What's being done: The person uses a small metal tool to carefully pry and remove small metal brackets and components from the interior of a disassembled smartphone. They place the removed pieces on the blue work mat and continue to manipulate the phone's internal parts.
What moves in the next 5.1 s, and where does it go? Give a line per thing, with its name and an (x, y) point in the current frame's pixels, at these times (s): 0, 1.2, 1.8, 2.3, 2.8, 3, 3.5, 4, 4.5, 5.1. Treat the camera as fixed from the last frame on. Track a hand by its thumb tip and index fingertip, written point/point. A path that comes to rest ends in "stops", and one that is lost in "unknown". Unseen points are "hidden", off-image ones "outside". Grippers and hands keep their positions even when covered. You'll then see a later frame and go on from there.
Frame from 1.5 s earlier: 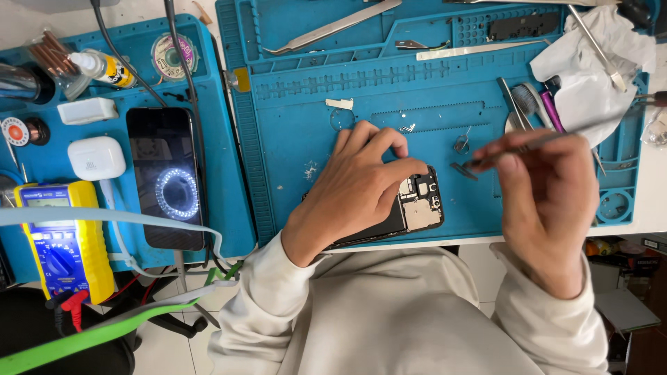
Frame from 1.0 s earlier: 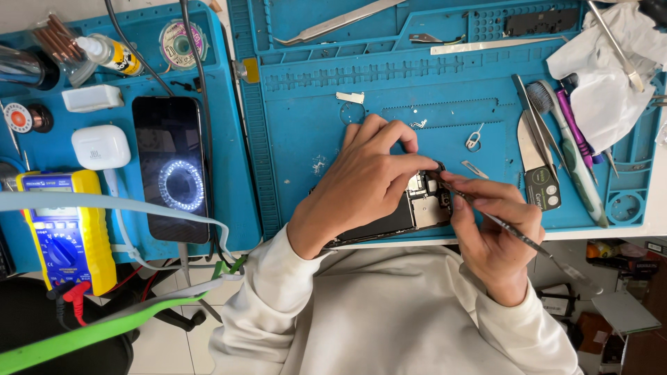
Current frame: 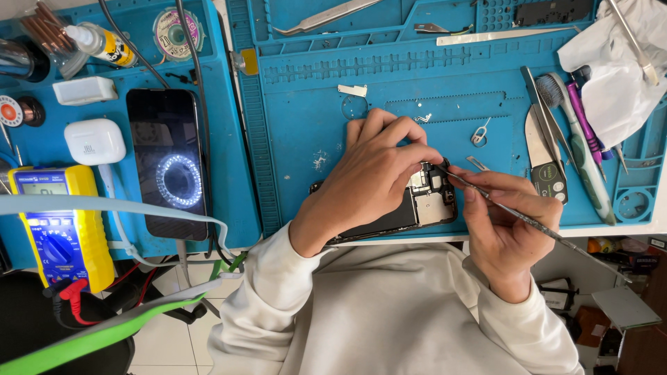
double-ended metal spudger: (532, 222) (537, 215) (545, 207) (550, 199) (552, 187) (555, 189) (555, 189) (539, 182) (480, 169) (494, 184)
left hand: (416, 163)/(439, 166) (420, 166)/(420, 166) (410, 176)/(432, 167) (414, 172)/(432, 169) (415, 173)/(432, 172) (413, 173)/(430, 172) (414, 175)/(430, 167) (418, 174)/(422, 158) (485, 199)/(478, 160) (486, 185)/(505, 178)
right hand: (469, 193)/(503, 199) (466, 186)/(500, 188) (471, 183)/(504, 185) (474, 178)/(508, 181) (473, 168)/(508, 172) (478, 171)/(513, 173) (477, 170)/(510, 171) (459, 171)/(484, 165) (463, 163)/(468, 176) (482, 167)/(475, 182)

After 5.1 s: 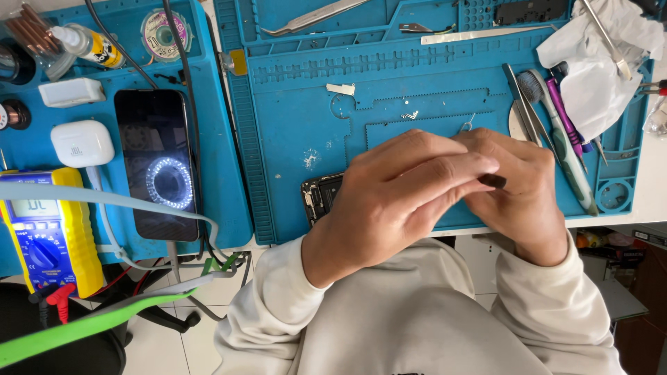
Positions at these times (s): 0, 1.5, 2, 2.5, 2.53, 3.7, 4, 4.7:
double-ended metal spudger: (482, 177) (474, 166) (475, 165) (478, 170) (478, 170) (527, 119) (494, 92) (496, 92)
left hand: (472, 175)/(490, 166) (398, 172)/(398, 170) (417, 198)/(409, 169) (414, 196)/(409, 169) (414, 196)/(409, 169) (414, 197)/(413, 170) (431, 208)/(418, 166) (396, 227)/(383, 171)
right hand: (469, 161)/(463, 175) (445, 163)/(440, 163) (443, 159)/(437, 160) (443, 163)/(435, 164) (443, 163)/(434, 165) (510, 139)/(507, 131) (495, 142)/(501, 128) (467, 174)/(471, 158)

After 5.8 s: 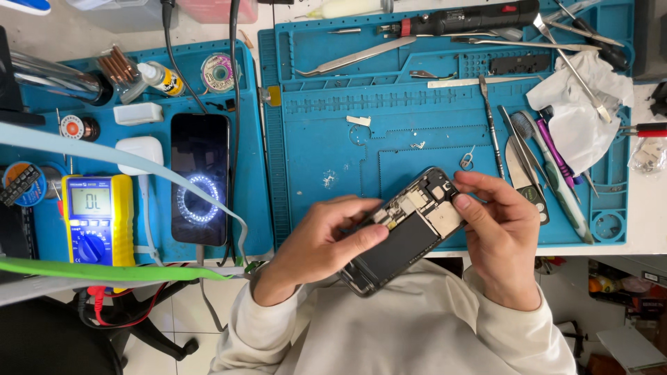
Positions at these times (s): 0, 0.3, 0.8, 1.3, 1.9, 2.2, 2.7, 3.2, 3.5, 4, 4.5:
opened smartphone with exposed internals: (400, 231) (404, 240) (334, 199) (324, 193) (316, 200) (319, 197) (323, 194) (389, 198) (400, 200) (405, 206) (407, 208)
tiny metal bracket: (418, 145) (418, 145) (418, 145) (418, 145) (418, 145) (418, 145) (429, 146) (443, 147) (430, 172) (408, 188) hidden
left hand: (387, 234)/(394, 210) (396, 221)/(394, 240) (313, 192)/(329, 180) (308, 191)/(310, 165) (316, 212)/(304, 182) (319, 209)/(308, 180) (324, 207)/(316, 175) (383, 212)/(385, 174) (394, 218)/(398, 182) (396, 220)/(398, 170) (393, 222)/(400, 171)
right hand: (457, 200)/(464, 175) (448, 190)/(449, 170) (473, 160)/(467, 148) (512, 139)/(512, 127) (470, 148)/(460, 143) (428, 135)/(424, 133) (422, 139)/(423, 133) (444, 152)/(457, 147) (438, 177)/(449, 169) (414, 193)/(418, 184) (392, 197)/(400, 173)

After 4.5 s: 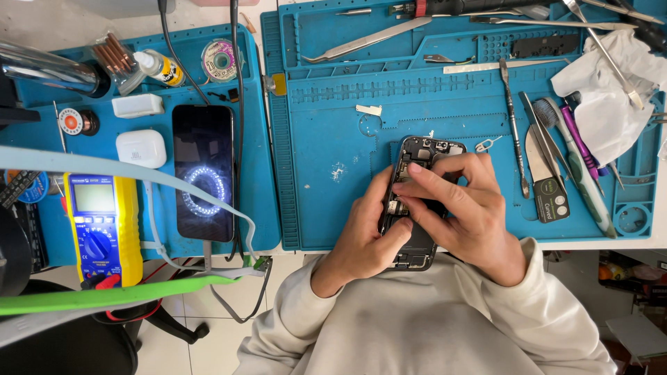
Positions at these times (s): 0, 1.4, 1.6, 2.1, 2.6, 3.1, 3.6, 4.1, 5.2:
right hand: (406, 191)/(414, 167) (412, 210)/(395, 192) (413, 214)/(395, 191) (417, 202)/(399, 192) (413, 197)/(401, 189) (406, 195)/(399, 192) (396, 187)/(407, 192) (403, 185)/(407, 188) (405, 186)/(407, 186)

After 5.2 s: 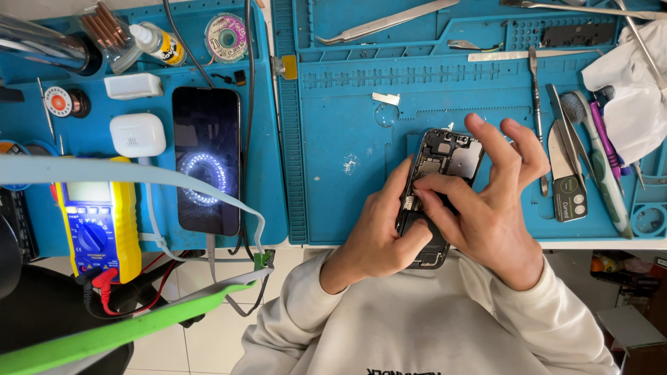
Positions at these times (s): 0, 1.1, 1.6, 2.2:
left hand: (421, 220)/(423, 154) (419, 222)/(424, 155) (418, 216)/(432, 157) (414, 189)/(432, 158)
right hand: (423, 183)/(425, 182) (418, 185)/(430, 168) (424, 185)/(431, 173) (544, 148)/(555, 140)

